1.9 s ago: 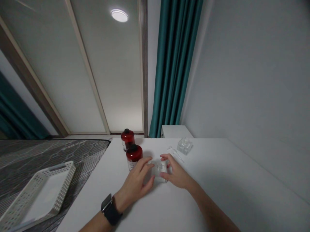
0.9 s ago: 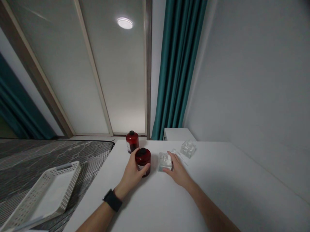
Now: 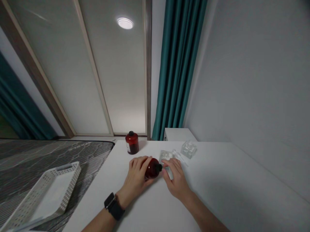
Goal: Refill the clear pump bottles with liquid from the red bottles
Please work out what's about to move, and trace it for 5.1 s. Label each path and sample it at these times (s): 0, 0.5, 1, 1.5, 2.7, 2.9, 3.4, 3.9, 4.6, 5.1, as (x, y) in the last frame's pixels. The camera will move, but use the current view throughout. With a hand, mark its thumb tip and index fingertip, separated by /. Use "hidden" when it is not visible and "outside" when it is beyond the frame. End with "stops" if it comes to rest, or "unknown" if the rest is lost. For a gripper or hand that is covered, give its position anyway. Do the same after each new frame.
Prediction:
red bottle with white label: (151, 168) (153, 170) (153, 172) (152, 173) (153, 174) (154, 174) (155, 174) (154, 173) (153, 171) (150, 166)
small black bottle cap: (159, 168) (162, 170) (163, 171) (162, 173) (165, 171) (165, 172) (167, 172) (166, 170) (172, 165) (184, 159)
left hand: (152, 173)/(152, 157) (155, 177)/(156, 159) (158, 180)/(158, 160) (156, 182)/(157, 161) (156, 185)/(158, 164) (156, 188)/(157, 164) (156, 184)/(158, 163) (155, 183)/(156, 161) (155, 182)/(155, 159) (152, 175)/(150, 156)
right hand: (166, 169)/(161, 162) (160, 172)/(158, 168) (161, 173)/(158, 170) (161, 175)/(157, 171) (164, 173)/(160, 168) (163, 175)/(159, 168) (165, 173)/(162, 167) (165, 174)/(162, 169) (173, 167)/(168, 163) (184, 162)/(184, 161)

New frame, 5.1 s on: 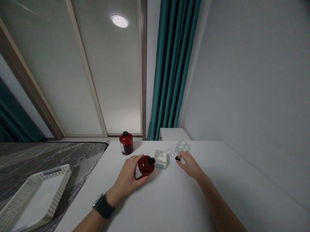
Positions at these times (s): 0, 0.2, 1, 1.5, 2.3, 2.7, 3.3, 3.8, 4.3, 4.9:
red bottle with white label: (144, 166) (144, 166) (145, 166) (141, 164) (139, 165) (139, 165) (137, 167) (137, 166) (138, 167) (141, 168)
clear square glass bottle: (160, 159) (160, 159) (160, 159) (161, 159) (162, 164) (162, 164) (162, 164) (162, 164) (162, 164) (158, 167)
left hand: (146, 174)/(145, 156) (146, 174)/(145, 156) (146, 175)/(145, 156) (143, 171)/(141, 154) (142, 172)/(137, 156) (141, 170)/(137, 154) (140, 167)/(137, 153) (140, 165)/(135, 152) (139, 166)/(137, 152) (147, 172)/(141, 155)
right hand: (178, 161)/(178, 160) (182, 160)/(178, 156) (181, 156)/(177, 153) (161, 164)/(165, 149) (162, 172)/(165, 158) (160, 172)/(164, 157) (160, 172)/(164, 157) (160, 173)/(164, 156) (159, 173)/(164, 156) (155, 177)/(160, 158)

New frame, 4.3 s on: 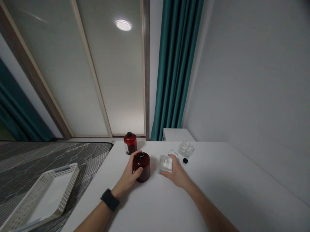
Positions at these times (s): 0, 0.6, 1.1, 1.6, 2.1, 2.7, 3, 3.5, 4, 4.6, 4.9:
clear square glass bottle: (166, 164) (162, 167) (162, 168) (163, 169) (161, 169) (162, 169) (162, 169) (162, 169) (164, 169) (165, 167) (166, 167)
left hand: (143, 165)/(141, 152) (151, 171)/(145, 155) (152, 173)/(145, 157) (149, 172)/(143, 156) (146, 176)/(146, 158) (148, 179)/(147, 158) (148, 179)/(147, 159) (150, 179)/(147, 159) (151, 179)/(148, 159) stops
right hand: (162, 173)/(167, 156) (159, 177)/(164, 158) (158, 178)/(165, 158) (157, 177)/(164, 156) (157, 179)/(163, 154) (158, 178)/(164, 153) (158, 178)/(164, 152) (160, 178)/(162, 153) (159, 177)/(164, 159) (161, 175)/(164, 157) (161, 175)/(165, 156)

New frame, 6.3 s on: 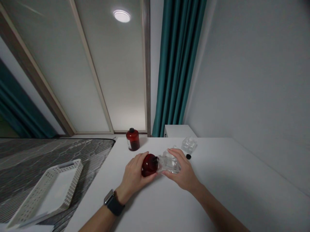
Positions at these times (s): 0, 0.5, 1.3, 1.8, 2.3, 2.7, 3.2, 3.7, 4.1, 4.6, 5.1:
right hand: (163, 169)/(166, 151) (163, 169)/(166, 151) (163, 168)/(165, 150) (163, 168)/(164, 148) (163, 168)/(163, 148) stops

